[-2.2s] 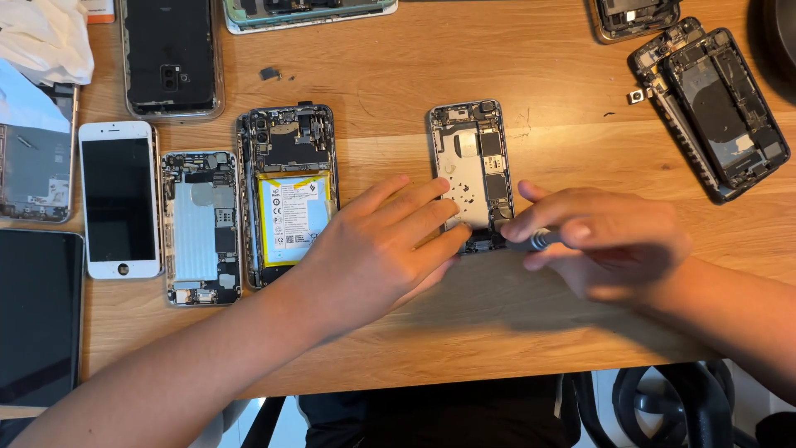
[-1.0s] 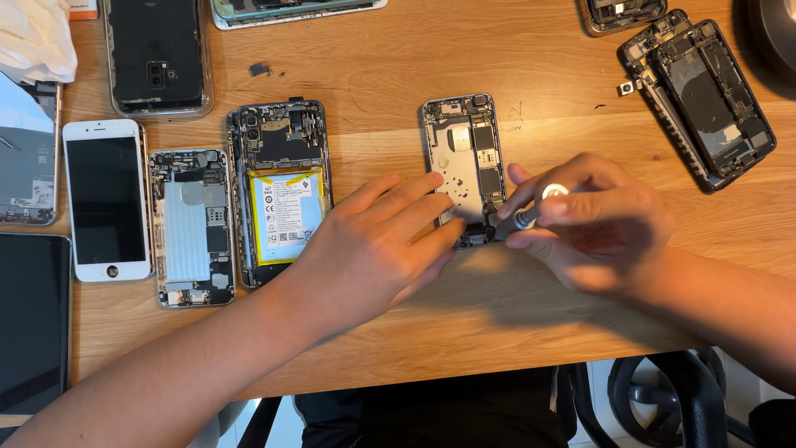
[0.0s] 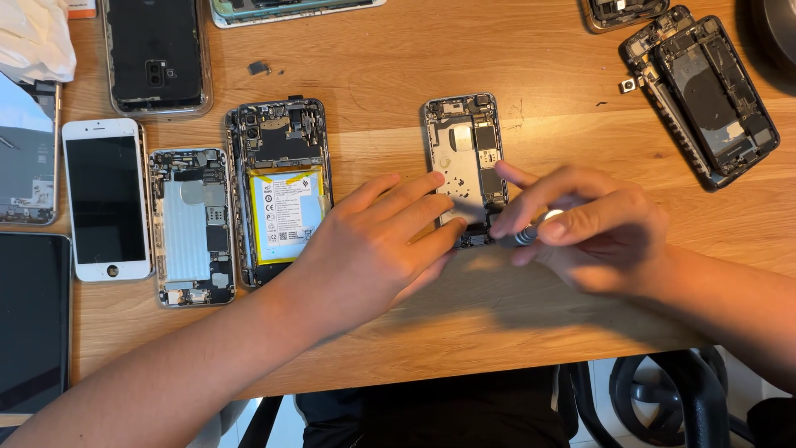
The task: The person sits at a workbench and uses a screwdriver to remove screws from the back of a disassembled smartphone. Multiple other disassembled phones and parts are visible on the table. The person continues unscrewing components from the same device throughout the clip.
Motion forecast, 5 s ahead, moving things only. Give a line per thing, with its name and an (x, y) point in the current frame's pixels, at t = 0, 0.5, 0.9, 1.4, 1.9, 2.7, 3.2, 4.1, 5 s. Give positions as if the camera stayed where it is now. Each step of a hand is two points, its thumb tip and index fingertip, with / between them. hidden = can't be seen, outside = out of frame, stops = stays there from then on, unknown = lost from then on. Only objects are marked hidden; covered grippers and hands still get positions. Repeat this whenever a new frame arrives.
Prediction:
gray metal precision screwdriver: (522, 235) (514, 240) (514, 241) (527, 231) (522, 244) (515, 246) (533, 219) (530, 169) (549, 234)
left hand: (446, 242)/(457, 228) (447, 248)/(451, 234) (447, 245)/(453, 230) (449, 241)/(454, 229) (450, 245)/(451, 232) (446, 245)/(450, 231) (451, 237)/(446, 235) (446, 245)/(447, 235) (447, 253)/(446, 243)
right hand: (521, 253)/(550, 237) (534, 271)/(541, 250) (512, 260)/(538, 248) (575, 277)/(561, 226) (535, 284)/(549, 256) (528, 277)/(535, 259) (555, 238)/(565, 208) (524, 192)/(563, 132) (573, 264)/(585, 225)

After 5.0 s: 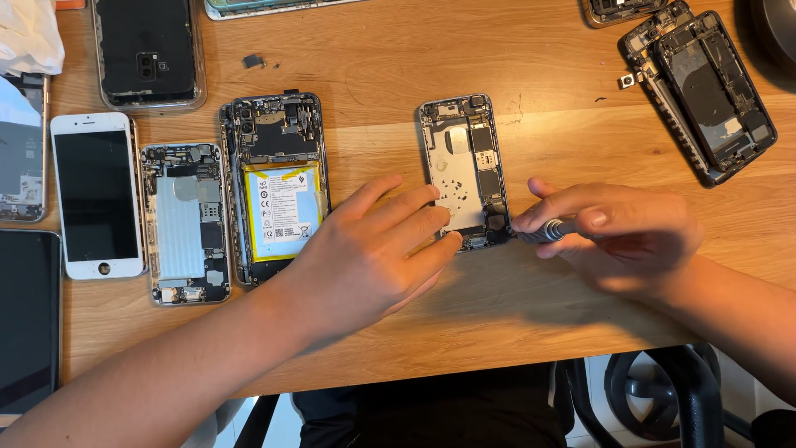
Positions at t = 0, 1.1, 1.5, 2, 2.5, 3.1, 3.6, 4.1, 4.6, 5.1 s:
gray metal precision screwdriver: (550, 231) (553, 165) (512, 142) (504, 142) (522, 142) stops
left hand: (447, 251)/(446, 241) (402, 217)/(415, 210) (410, 219)/(409, 216) (411, 210)/(414, 213) (468, 207)/(464, 185) (465, 196)/(458, 195) stops
right hand: (573, 261)/(586, 222) (556, 170)/(600, 126) (512, 148)/(552, 111) (501, 150)/(542, 116) (519, 146)/(576, 109) (520, 149)/(579, 111) stops

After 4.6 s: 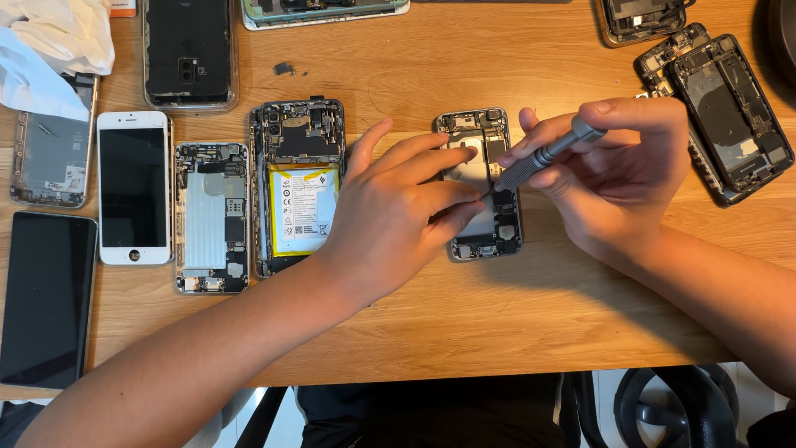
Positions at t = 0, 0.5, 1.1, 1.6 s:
gray metal precision screwdriver: (540, 158) (539, 159) (559, 141) (542, 162)
left hand: (481, 208)/(477, 200) (481, 209)/(477, 204) (473, 225)/(466, 212) (477, 219)/(472, 214)
right hand: (535, 165)/(597, 129) (533, 165)/(597, 130) (555, 154)/(613, 101) (539, 174)/(596, 126)

